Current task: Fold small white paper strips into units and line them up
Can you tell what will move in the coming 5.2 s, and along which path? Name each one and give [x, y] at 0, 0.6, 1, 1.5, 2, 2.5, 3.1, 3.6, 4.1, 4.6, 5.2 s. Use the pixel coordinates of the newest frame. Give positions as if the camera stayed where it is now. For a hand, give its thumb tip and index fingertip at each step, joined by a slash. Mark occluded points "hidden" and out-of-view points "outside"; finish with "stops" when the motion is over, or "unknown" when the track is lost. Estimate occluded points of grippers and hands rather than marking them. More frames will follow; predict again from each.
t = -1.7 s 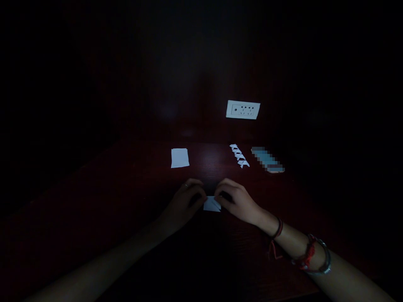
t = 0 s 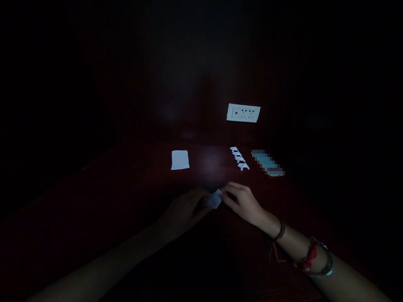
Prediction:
left hand: [211, 208]/[213, 198] [201, 204]/[208, 202] [202, 202]/[211, 198] [198, 201]/[205, 205] [199, 207]/[207, 203] [204, 212]/[211, 205] [207, 213]/[206, 201] [208, 210]/[209, 195] [207, 209]/[211, 186] stops
right hand: [224, 195]/[221, 198] [225, 197]/[218, 187] [224, 197]/[215, 194] [226, 196]/[225, 198] [232, 198]/[224, 202] [227, 198]/[220, 190] [222, 198]/[219, 180] [222, 198]/[217, 192] [222, 198]/[215, 192] [220, 202]/[212, 190] [216, 197]/[212, 177]

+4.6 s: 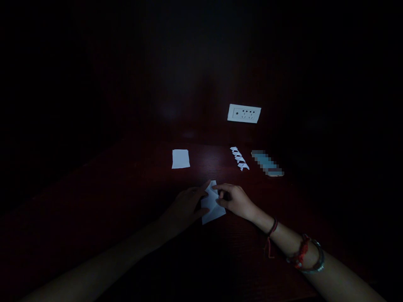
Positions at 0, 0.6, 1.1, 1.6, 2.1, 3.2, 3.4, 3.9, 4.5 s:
left hand: [207, 209]/[210, 183] [207, 209]/[210, 183] [206, 208]/[209, 183] [204, 206]/[205, 183] [207, 203]/[206, 195] [205, 194]/[209, 192] stops
right hand: [219, 201]/[211, 189] [215, 195]/[212, 176] [218, 188]/[209, 183] [215, 191]/[210, 193] [214, 195]/[211, 191] stops

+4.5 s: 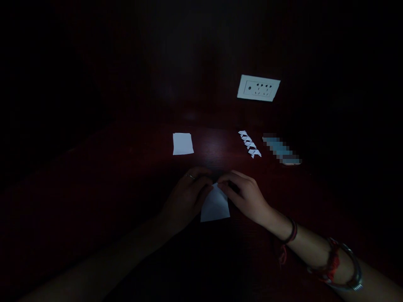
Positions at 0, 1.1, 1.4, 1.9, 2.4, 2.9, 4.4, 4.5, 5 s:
small folded white paper: [215, 204] [218, 208] [217, 208] [212, 202] [209, 206] [212, 203] [226, 195] [226, 193] [223, 189]
left hand: [210, 185]/[215, 185] [215, 190]/[216, 190] [216, 192]/[218, 191] [212, 187]/[214, 188] [212, 188]/[214, 189] [208, 184]/[210, 188] [217, 205]/[223, 197] [215, 201]/[223, 190] [214, 194]/[214, 172]
right hand: [222, 185]/[217, 185] [223, 185]/[220, 189] [224, 184]/[220, 187] [221, 188]/[221, 191] [222, 186]/[216, 184] [224, 184]/[222, 185] [235, 198]/[232, 188] [233, 198]/[227, 184] [229, 200]/[222, 179]

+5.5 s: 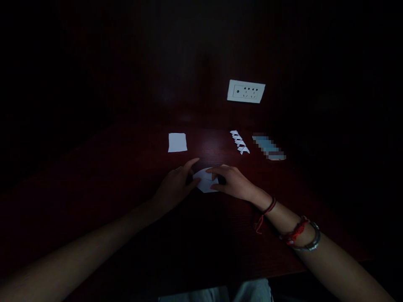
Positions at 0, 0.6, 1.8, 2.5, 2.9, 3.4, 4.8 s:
small folded white paper: [206, 180] [209, 179] [209, 185] [210, 192] [209, 189] [210, 175] [208, 176]
left hand: [200, 180]/[199, 160] [203, 188]/[204, 160] [205, 188]/[209, 186] [204, 188]/[201, 186] [204, 183]/[202, 181] [203, 177]/[207, 176] [201, 174]/[204, 176]
right hand: [213, 188]/[205, 173] [211, 186]/[206, 162] [214, 178]/[210, 180] [209, 184]/[208, 182] [211, 182]/[211, 181] [211, 177]/[210, 174] [208, 168]/[208, 172]

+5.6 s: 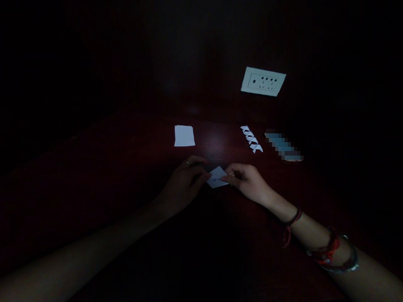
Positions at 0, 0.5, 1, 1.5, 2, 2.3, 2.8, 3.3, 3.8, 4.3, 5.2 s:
small folded white paper: [217, 177] [216, 176] [221, 185] [222, 188] [224, 187] [225, 187] [225, 188] [226, 188] [223, 188] stops
left hand: [209, 174]/[209, 181] [206, 172]/[206, 178] [209, 185]/[218, 180] [207, 191]/[220, 187] [210, 193]/[224, 186] [211, 198]/[225, 191] [212, 200]/[228, 194] [212, 199]/[227, 191] [210, 198]/[227, 192] [209, 198]/[226, 192] [210, 201]/[227, 193]
right hand: [223, 179]/[225, 182] [225, 176]/[222, 174] [236, 185]/[226, 183] [234, 188]/[233, 187] [236, 184]/[233, 185] [235, 183]/[233, 183] [235, 187]/[232, 190] [237, 194]/[233, 200] [237, 198]/[231, 201] [237, 193]/[233, 199] [230, 198]/[227, 193]

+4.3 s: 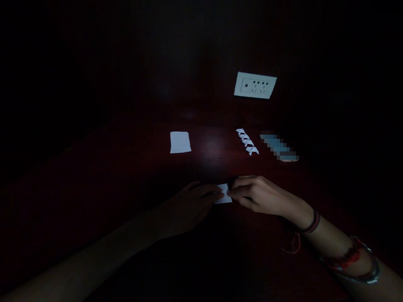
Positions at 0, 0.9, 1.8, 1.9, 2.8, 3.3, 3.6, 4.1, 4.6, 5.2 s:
right hand: [237, 198]/[233, 204] [230, 204]/[226, 199] [232, 201]/[228, 202] [231, 200]/[228, 201] [232, 191]/[231, 192] [232, 191]/[231, 192] [231, 191]/[232, 191] [239, 193]/[226, 197] [237, 195]/[228, 200] [242, 189]/[235, 196]

